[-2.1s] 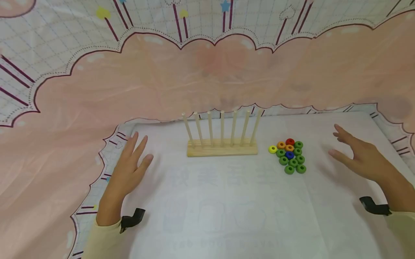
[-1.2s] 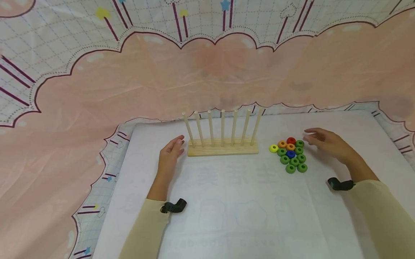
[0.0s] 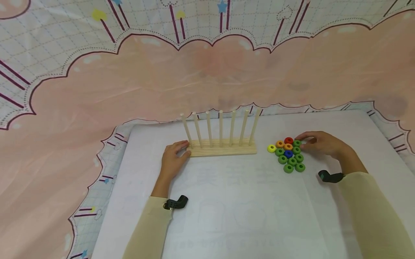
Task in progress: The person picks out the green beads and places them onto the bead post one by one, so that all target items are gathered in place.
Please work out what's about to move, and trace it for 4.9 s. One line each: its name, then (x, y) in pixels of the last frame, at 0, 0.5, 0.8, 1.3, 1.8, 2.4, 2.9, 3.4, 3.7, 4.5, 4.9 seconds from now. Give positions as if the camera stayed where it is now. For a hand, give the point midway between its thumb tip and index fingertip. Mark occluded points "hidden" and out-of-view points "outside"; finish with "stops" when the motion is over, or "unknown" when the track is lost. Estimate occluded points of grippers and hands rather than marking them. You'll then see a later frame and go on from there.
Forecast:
green wooden bead: (297, 144) (297, 144) (297, 144) (297, 145) (299, 144) (302, 141) (296, 134) (291, 128) (288, 125) (277, 111) (271, 107)
right hand: (291, 144) (291, 144) (291, 144) (292, 144) (293, 144) (296, 141) (292, 134) (286, 128) (284, 124) (272, 108) (266, 104)

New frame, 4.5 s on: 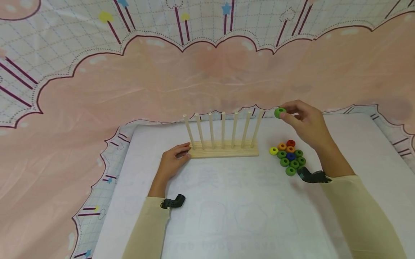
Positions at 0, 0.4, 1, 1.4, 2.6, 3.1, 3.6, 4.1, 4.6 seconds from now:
green wooden bead: (280, 112) (274, 108) (263, 105) (261, 106) (261, 111) (261, 112) (261, 112) (260, 114) (252, 146)
right hand: (275, 109) (269, 105) (258, 103) (256, 104) (256, 109) (256, 109) (256, 109) (256, 109) (260, 111)

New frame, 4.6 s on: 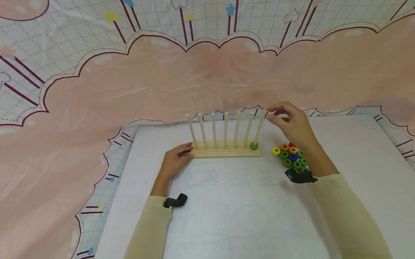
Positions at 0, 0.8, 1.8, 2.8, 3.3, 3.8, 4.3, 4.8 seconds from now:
right hand: (263, 111) (287, 122) (297, 143) (295, 152) stops

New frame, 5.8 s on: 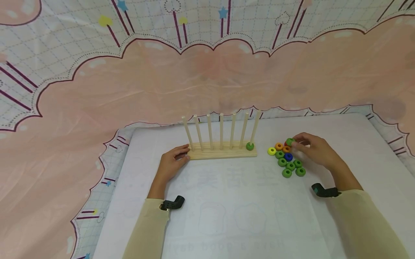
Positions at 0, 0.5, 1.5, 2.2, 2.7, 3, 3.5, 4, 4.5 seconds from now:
green wooden bead: (290, 142) (280, 127) (261, 107) (259, 111) (259, 112) (259, 112) (259, 112) (251, 143) (251, 143)
right hand: (286, 142) (277, 128) (257, 107) (256, 111) (255, 112) (255, 112) (255, 112) (257, 111) (265, 116)

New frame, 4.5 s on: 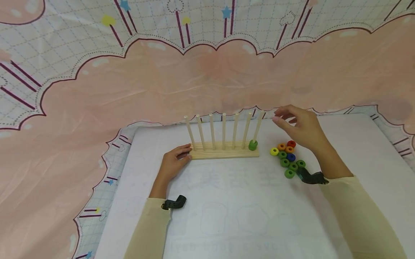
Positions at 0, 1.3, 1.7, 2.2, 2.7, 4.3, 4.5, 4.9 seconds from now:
green wooden bead: (282, 155) (282, 155) (279, 154) (276, 155) (276, 154) (274, 129) (274, 125) (270, 117)
right hand: (269, 116) (280, 153) (277, 154) (273, 155) (272, 155) (269, 129) (269, 124) (265, 116)

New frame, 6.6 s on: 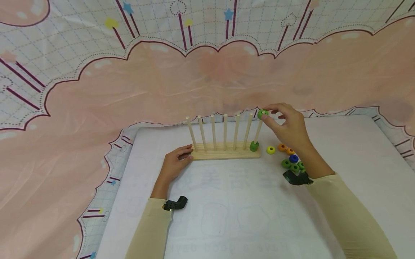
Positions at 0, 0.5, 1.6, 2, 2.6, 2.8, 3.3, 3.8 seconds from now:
green wooden bead: (263, 114) (263, 114) (255, 141) stops
right hand: (258, 112) (258, 112) (273, 128) (287, 141) (293, 154) (293, 157) stops

